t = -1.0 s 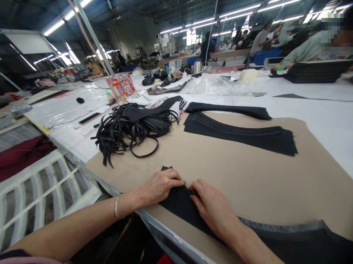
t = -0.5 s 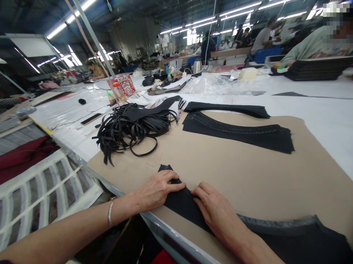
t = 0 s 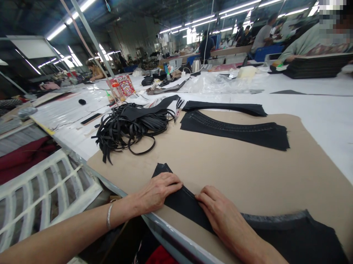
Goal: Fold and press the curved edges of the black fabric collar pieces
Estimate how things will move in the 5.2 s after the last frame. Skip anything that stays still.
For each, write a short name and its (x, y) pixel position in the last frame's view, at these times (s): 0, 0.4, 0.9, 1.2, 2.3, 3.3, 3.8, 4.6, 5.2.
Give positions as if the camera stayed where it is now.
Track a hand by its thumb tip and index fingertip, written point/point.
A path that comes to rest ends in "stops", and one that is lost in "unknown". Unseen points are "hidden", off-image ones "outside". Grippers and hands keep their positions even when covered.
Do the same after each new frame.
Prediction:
black curved fabric collar piece: (229, 227) (229, 228) (235, 230) (229, 228) (219, 231) (226, 234) (232, 239) (230, 240) (229, 238)
left hand: (170, 189)/(184, 188) (175, 194)/(193, 191) (177, 198)/(195, 197) (195, 215)/(212, 206) (201, 208)/(214, 212) (208, 229)/(222, 216) (207, 229)/(229, 220) (232, 245)/(251, 231) (235, 244)/(255, 230)
right hand: (202, 201)/(196, 207) (208, 205)/(201, 209) (220, 212)/(211, 215) (220, 214)/(213, 217) (222, 219)/(220, 217) (235, 224)/(237, 231) (257, 232)/(250, 238) (266, 237)/(258, 235) (276, 241)/(276, 248)

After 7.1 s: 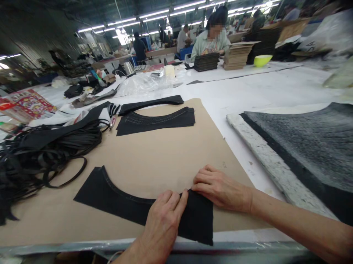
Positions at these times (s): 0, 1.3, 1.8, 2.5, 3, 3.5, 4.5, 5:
black curved fabric collar piece: (143, 212) (143, 211) (143, 211) (145, 211) (157, 213) (167, 212) (159, 192) (158, 126)
left hand: (176, 205)/(188, 191) (183, 204)/(197, 188) (187, 200)/(200, 185) (175, 204)/(188, 190) (183, 212)/(186, 194) (149, 223)/(149, 196) (96, 172)/(91, 174) (115, 125)/(107, 121)
right hand: (199, 191)/(195, 193) (214, 181)/(203, 180) (213, 189)/(205, 186) (218, 189)/(202, 183) (219, 203)/(193, 192) (216, 198)/(193, 183) unknown

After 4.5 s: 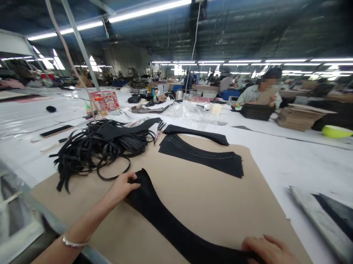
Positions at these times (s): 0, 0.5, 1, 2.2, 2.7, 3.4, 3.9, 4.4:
black curved fabric collar piece: (179, 236) (196, 156) stops
black curved fabric collar piece: hidden hidden hidden hidden hidden hidden outside (190, 226)
left hand: (142, 183)/(137, 182) (166, 143)/(161, 137) (215, 197)/(220, 190) unknown

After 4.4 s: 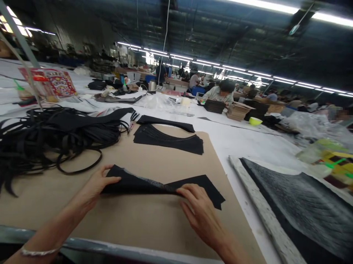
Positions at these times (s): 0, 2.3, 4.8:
black curved fabric collar piece: (164, 189) (168, 208) (168, 208)
left hand: (124, 176)/(118, 166) (90, 150)/(94, 154) (148, 232)/(149, 240)

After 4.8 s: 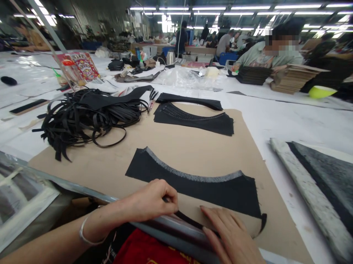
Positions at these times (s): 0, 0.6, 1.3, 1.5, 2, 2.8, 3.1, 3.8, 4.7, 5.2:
thin black strip: (201, 227) (196, 219) (190, 180) stops
left hand: (173, 209)/(175, 216) (185, 211)/(190, 218) (178, 174)/(180, 176) (178, 175)/(181, 177) (181, 176)/(182, 176) (180, 174)/(182, 176) (180, 175)/(181, 177) (185, 175)/(190, 174) (187, 190)/(204, 185) (191, 190)/(207, 186)
right hand: (209, 233)/(202, 215) (199, 221)/(207, 237) (201, 180)/(204, 189) (200, 180)/(203, 189) (202, 180)/(202, 189) (203, 178)/(203, 189) (204, 178)/(204, 189) (203, 180)/(205, 184) (224, 182)/(226, 186) (223, 181)/(231, 183)

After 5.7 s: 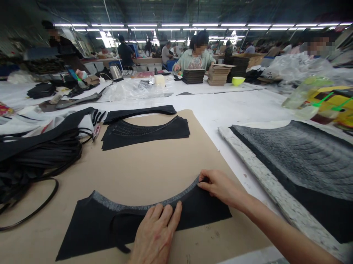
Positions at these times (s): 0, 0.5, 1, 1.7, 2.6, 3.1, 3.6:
thin black strip: (154, 210) (155, 210) (164, 209) (143, 216) (142, 215) (137, 215) (138, 212)
left hand: (163, 226)/(181, 203) (167, 222)/(182, 202) (169, 228)/(169, 210) (104, 221)/(106, 212) (102, 213)/(107, 207) (89, 207)/(93, 201) (92, 203)/(93, 198)
right hand: (201, 185)/(201, 186) (201, 181)/(203, 176) (196, 179)/(200, 177) (152, 220)/(141, 221) unknown

